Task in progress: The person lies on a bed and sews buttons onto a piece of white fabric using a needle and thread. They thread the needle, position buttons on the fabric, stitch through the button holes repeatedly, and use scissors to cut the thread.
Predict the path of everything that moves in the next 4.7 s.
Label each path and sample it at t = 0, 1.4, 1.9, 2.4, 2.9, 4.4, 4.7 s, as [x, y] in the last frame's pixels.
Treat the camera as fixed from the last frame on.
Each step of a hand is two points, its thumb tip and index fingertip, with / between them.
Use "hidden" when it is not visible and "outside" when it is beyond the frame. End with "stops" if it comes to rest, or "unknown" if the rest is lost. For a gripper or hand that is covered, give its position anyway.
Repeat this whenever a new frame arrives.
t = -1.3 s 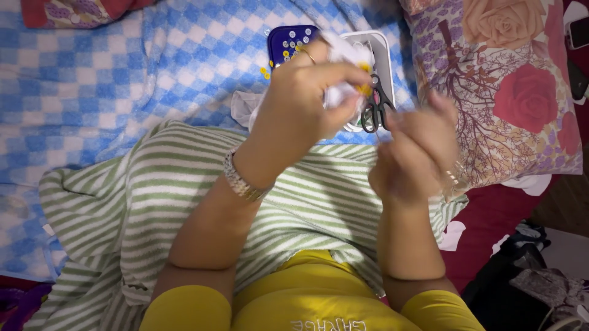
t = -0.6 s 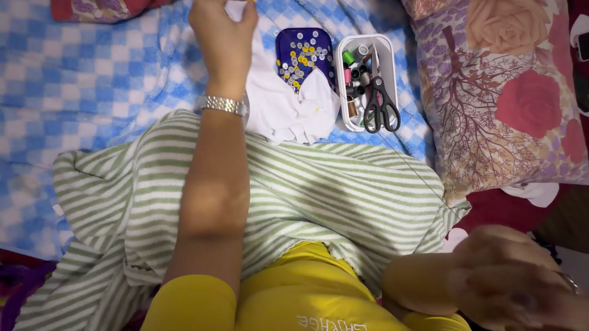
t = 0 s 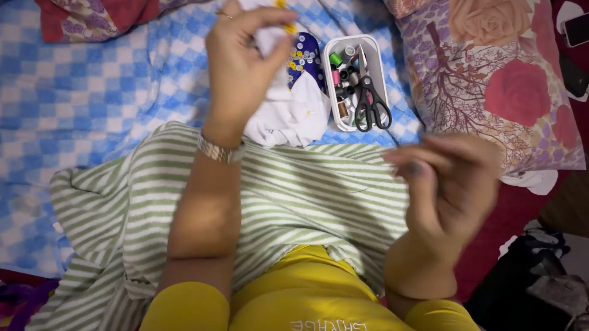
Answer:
white fabric with sewn-on buttons: [285, 103] [333, 63] [331, 62] [345, 94] [325, 98] [321, 99] [329, 103]
sewing needle with thread: [385, 158] hidden hidden hidden hidden [373, 127] [376, 132]
left hand: [286, 40]/[286, 17] [346, 101]/[370, 77] [345, 116]/[361, 86] [341, 141]/[367, 124] [323, 131]/[360, 80] [338, 136]/[352, 51] [342, 145]/[365, 62]
right hand: [421, 158]/[431, 144] [359, 100]/[383, 92] [377, 107]/[371, 110] [365, 116]/[346, 105] [350, 113]/[342, 111] [386, 121]/[389, 120] [374, 123]/[381, 123]

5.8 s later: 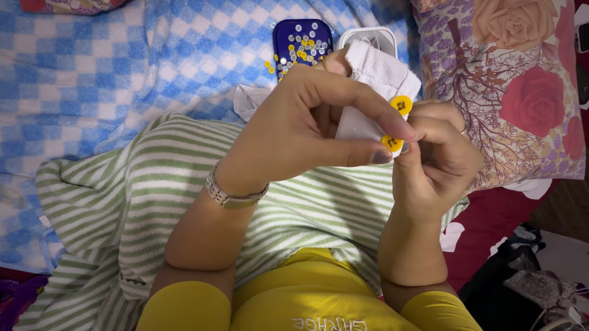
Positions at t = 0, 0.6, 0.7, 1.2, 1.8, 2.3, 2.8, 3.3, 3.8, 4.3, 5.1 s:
white fabric with sewn-on buttons: [377, 78] [369, 69] [369, 69] [368, 73] [362, 70] [353, 56] [329, 45] [282, 100] [288, 99] [328, 110] [313, 46]
sewing needle with thread: hidden [395, 137] [394, 137] [393, 139] [389, 138] [381, 155] [373, 171] hidden hidden hidden hidden
left hand: [387, 162]/[397, 135] [374, 154]/[384, 133] [374, 155]/[384, 134] [374, 157]/[386, 137] [371, 154]/[385, 131] [369, 125]/[385, 103] [351, 82]/[358, 61] outside outside [334, 60]/[358, 42] [342, 76]/[354, 60]
right hand: [400, 137]/[403, 132] [403, 133]/[406, 134] [401, 134]/[404, 135] [398, 133]/[402, 132] [394, 134]/[401, 130] [396, 113]/[429, 111] [390, 163]/[402, 171] [480, 294]/[482, 279] [465, 207]/[465, 204] [342, 76]/[344, 63] [347, 94]/[350, 94]

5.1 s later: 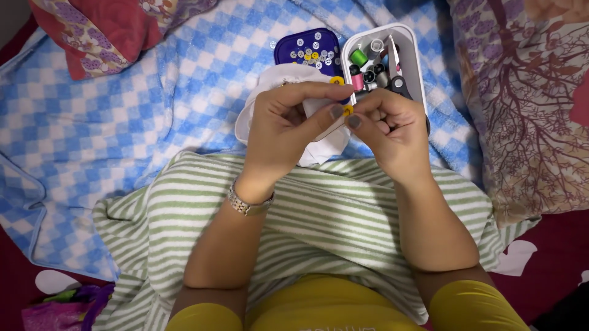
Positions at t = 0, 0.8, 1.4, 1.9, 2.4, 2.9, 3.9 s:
white fabric with sewn-on buttons: [293, 83] [273, 84] [239, 107] [250, 114] [250, 113] [243, 114] [254, 115]
sewing needle with thread: hidden [357, 106] [341, 107] [341, 109] [340, 111] [348, 119] hidden
left hand: [333, 109]/[343, 91] [339, 108]/[338, 85] [319, 113]/[323, 91] [331, 125]/[343, 101] [328, 116]/[341, 95] [328, 121]/[333, 98] [338, 129]/[347, 109]
right hand: [351, 120]/[354, 120] [372, 113]/[371, 108] [357, 124]/[349, 112] [353, 125]/[349, 117] [356, 117]/[350, 111] [360, 129]/[356, 123] [352, 123]/[353, 118]

